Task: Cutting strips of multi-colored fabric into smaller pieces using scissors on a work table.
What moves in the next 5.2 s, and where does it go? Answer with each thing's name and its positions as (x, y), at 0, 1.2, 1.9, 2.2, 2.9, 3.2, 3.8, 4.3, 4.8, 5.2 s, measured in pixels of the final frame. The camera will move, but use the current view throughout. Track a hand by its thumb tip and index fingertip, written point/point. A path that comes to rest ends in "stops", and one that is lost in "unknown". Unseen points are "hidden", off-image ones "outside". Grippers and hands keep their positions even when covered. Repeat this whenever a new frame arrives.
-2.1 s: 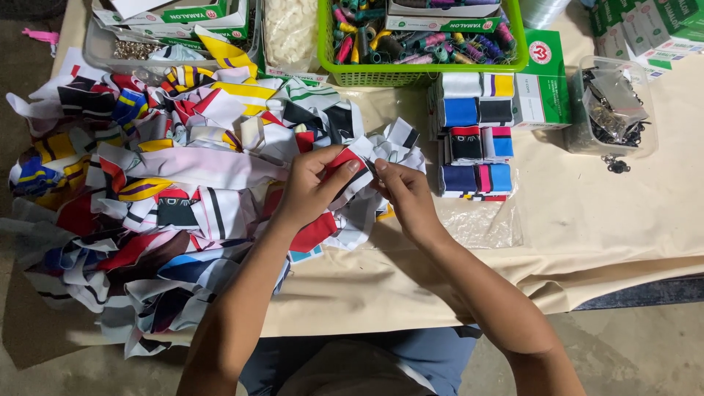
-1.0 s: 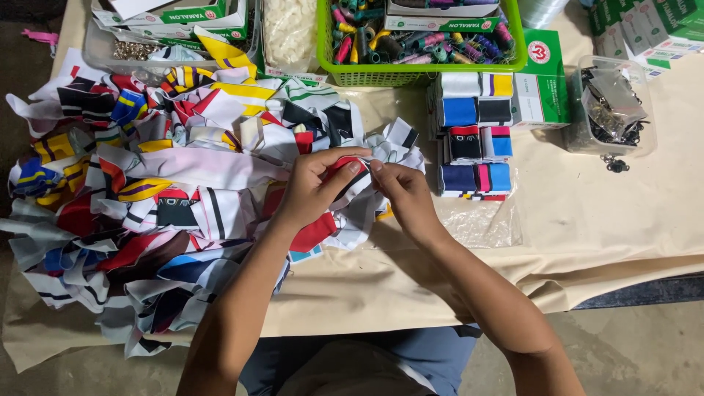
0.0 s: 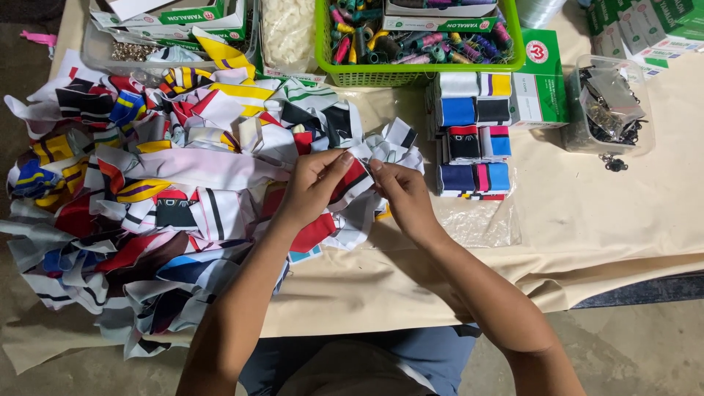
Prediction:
red fabric strip with black and white edge: (351, 183) (352, 185) (352, 186) (354, 187) (342, 180) (326, 174) (309, 231) stops
black thread snips: hidden hidden hidden hidden (397, 155) (392, 170) (411, 152) (420, 150) (428, 147) (455, 114)
bunch of white fabric scraps: (381, 150) (381, 150) (381, 150) (381, 150) (381, 150) (381, 150) (373, 171) (389, 157) (388, 174) (403, 155)
left hand: (345, 163)/(358, 163) (353, 163)/(355, 188) (354, 163)/(355, 189) (360, 167)/(362, 194) (342, 160)/(361, 148) (325, 146)/(350, 140) (382, 202)/(361, 178) (295, 147)/(292, 122) (384, 205)/(375, 155) (373, 183)/(373, 138)
right hand: (373, 160)/(371, 194) (370, 161)/(368, 192) (374, 160)/(366, 190) (372, 160)/(372, 195) (405, 141)/(384, 165) (359, 170)/(369, 162) (383, 154)/(395, 166) (392, 167)/(399, 163) (399, 173)/(411, 163) (412, 146)/(426, 137)

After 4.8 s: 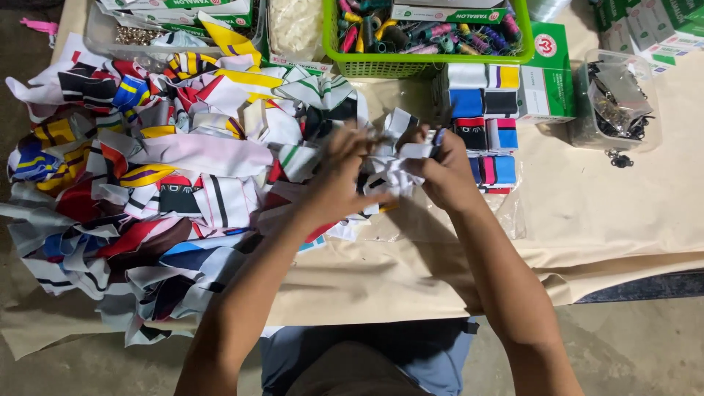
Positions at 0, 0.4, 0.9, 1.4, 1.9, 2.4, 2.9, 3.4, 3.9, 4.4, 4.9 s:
black thread snips: (436, 141) (464, 107) (534, 107) (605, 107) (508, 128) (502, 127) (602, 120) (553, 122) (584, 96) (579, 80) (416, 133)
bunch of white fabric scraps: (400, 163) (415, 144) (368, 145) (634, 106) hidden hidden hidden hidden hidden hidden hidden
white fabric offcut: hidden hidden hidden (464, 129) (465, 132) (464, 132) (551, 138) (545, 143) stops
white fabric strip with green stripes: (299, 161) (299, 161) (299, 161) (355, 151) (356, 150) (356, 150) (356, 150) (356, 150) (359, 149) (357, 150) (342, 189)
left hand: (390, 198)/(382, 147) (380, 175)/(380, 130) (371, 156)/(368, 172) (317, 186)/(301, 156) (306, 181)/(306, 153) (304, 180)/(306, 153) (309, 183)/(307, 153) (318, 146)/(306, 141) (320, 128)/(308, 128) (324, 131)/(318, 124) (312, 120)/(315, 119)
right hand: (405, 166)/(418, 156) (419, 140)/(434, 130) (371, 159)/(373, 142) (583, 122)/(612, 95) (489, 133)/(502, 122) (491, 136)/(499, 131) (588, 130)/(596, 116) (549, 139)/(563, 135) (572, 133)/(586, 101) (582, 113)/(585, 91) (419, 144)/(416, 126)

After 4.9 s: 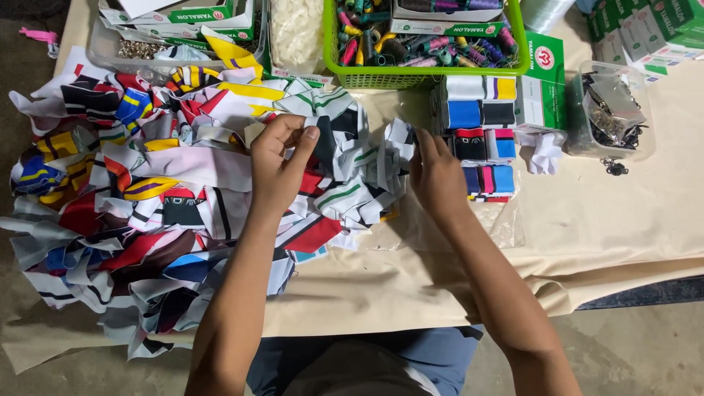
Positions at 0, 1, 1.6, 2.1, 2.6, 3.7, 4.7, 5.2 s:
red fabric strip with black and white edge: (312, 232) (312, 232) (312, 232) (312, 232) (312, 232) (393, 175) (359, 163) (391, 143)
black thread snips: (415, 141) (393, 119) stops
white fabric strip with green stripes: (343, 197) (360, 200) (367, 215) (389, 159) (381, 139) (387, 143) stops
left hand: (313, 130)/(315, 129) (361, 213)/(368, 185) (350, 157)/(341, 117) (367, 171)/(372, 181) (349, 170)/(342, 149) (380, 207)/(383, 199) (315, 134)/(315, 113) (302, 126)/(315, 121)
right hand: (418, 151)/(414, 134) (380, 168)/(377, 152) (362, 204)/(353, 195) (419, 140)/(411, 141) (420, 144)/(420, 126) (427, 138)/(418, 134) (401, 160)/(403, 167) (465, 144)/(463, 145)

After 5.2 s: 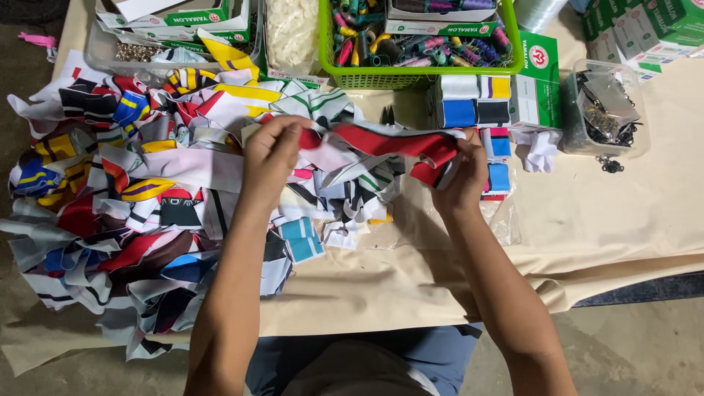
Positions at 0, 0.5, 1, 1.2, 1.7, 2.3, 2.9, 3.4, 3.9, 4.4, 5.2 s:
red fabric strip with black and white edge: (385, 143) (392, 148) (369, 171) (360, 168) (361, 172) (368, 176) (365, 175) (364, 173) (367, 165) stops
left hand: (297, 127)/(311, 123) (230, 108)/(225, 85) (361, 181)/(353, 145) (373, 193)/(371, 165) (362, 167)/(366, 184) (371, 171)/(371, 176) (369, 163)/(371, 166) (366, 159)/(366, 170) (372, 166)/(373, 164) stops
right hand: (460, 143)/(458, 145) (461, 143)/(456, 142) (379, 176)/(376, 155) (372, 181)/(373, 169) (375, 173)/(376, 147) (380, 169)/(379, 169) (380, 170)/(382, 180) (377, 168)/(378, 181) (380, 168)/(380, 176) stops

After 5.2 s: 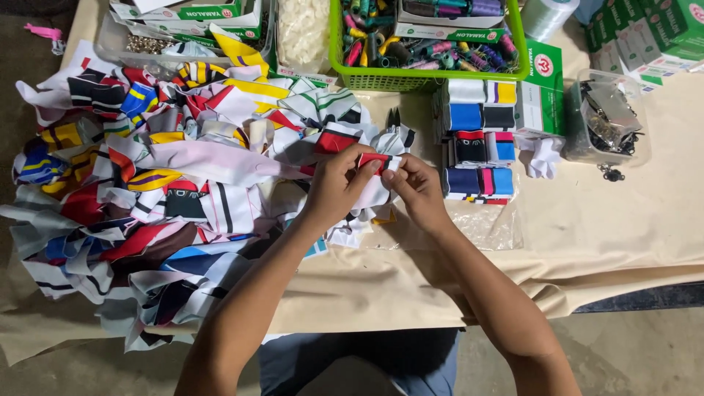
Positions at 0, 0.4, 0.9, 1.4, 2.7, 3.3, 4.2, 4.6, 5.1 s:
red fabric strip with black and white edge: (375, 164) (376, 163) (376, 162) (378, 161) (379, 177) (376, 173) (375, 171) (377, 166) (376, 161)
right hand: (387, 173)/(385, 177) (387, 173)/(385, 177) (388, 170)/(386, 178) (388, 166)/(385, 177) (404, 172)/(389, 167) (388, 168)/(382, 168) (385, 170)/(375, 147) (394, 159)/(387, 170) (384, 169)/(380, 163)

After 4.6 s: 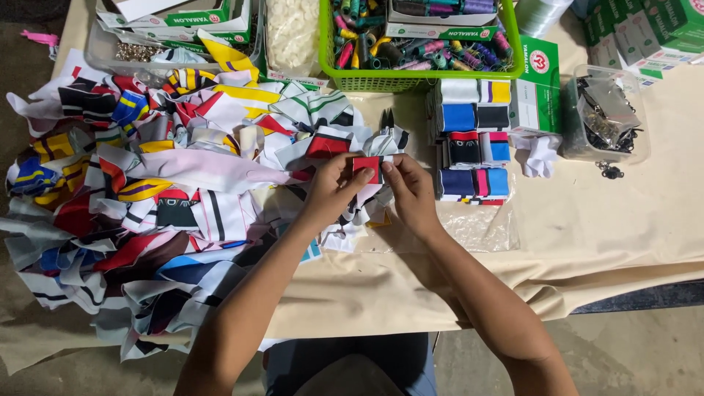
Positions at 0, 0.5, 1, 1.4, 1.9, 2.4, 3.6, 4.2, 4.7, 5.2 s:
red fabric strip with black and white edge: (368, 169) (368, 164) (365, 163) (366, 162) (370, 162) (372, 182) (388, 165) (423, 147) (383, 169) (366, 170)
left hand: (372, 171)/(371, 164) (369, 166)/(370, 165) (361, 165)/(363, 167) (366, 170)/(367, 163) (362, 173)/(366, 164) (356, 166)/(370, 167) (393, 200)/(379, 181) (349, 175)/(355, 155) (369, 185)/(367, 152) (365, 168)/(366, 163)
right hand: (386, 163)/(378, 173) (376, 172)/(372, 167) (377, 171)/(374, 171) (375, 174)/(371, 169) (382, 172)/(376, 167) (393, 172)/(380, 167) (404, 159)/(400, 155) (495, 128)/(493, 128) (393, 161)/(392, 154) (380, 171)/(373, 174)

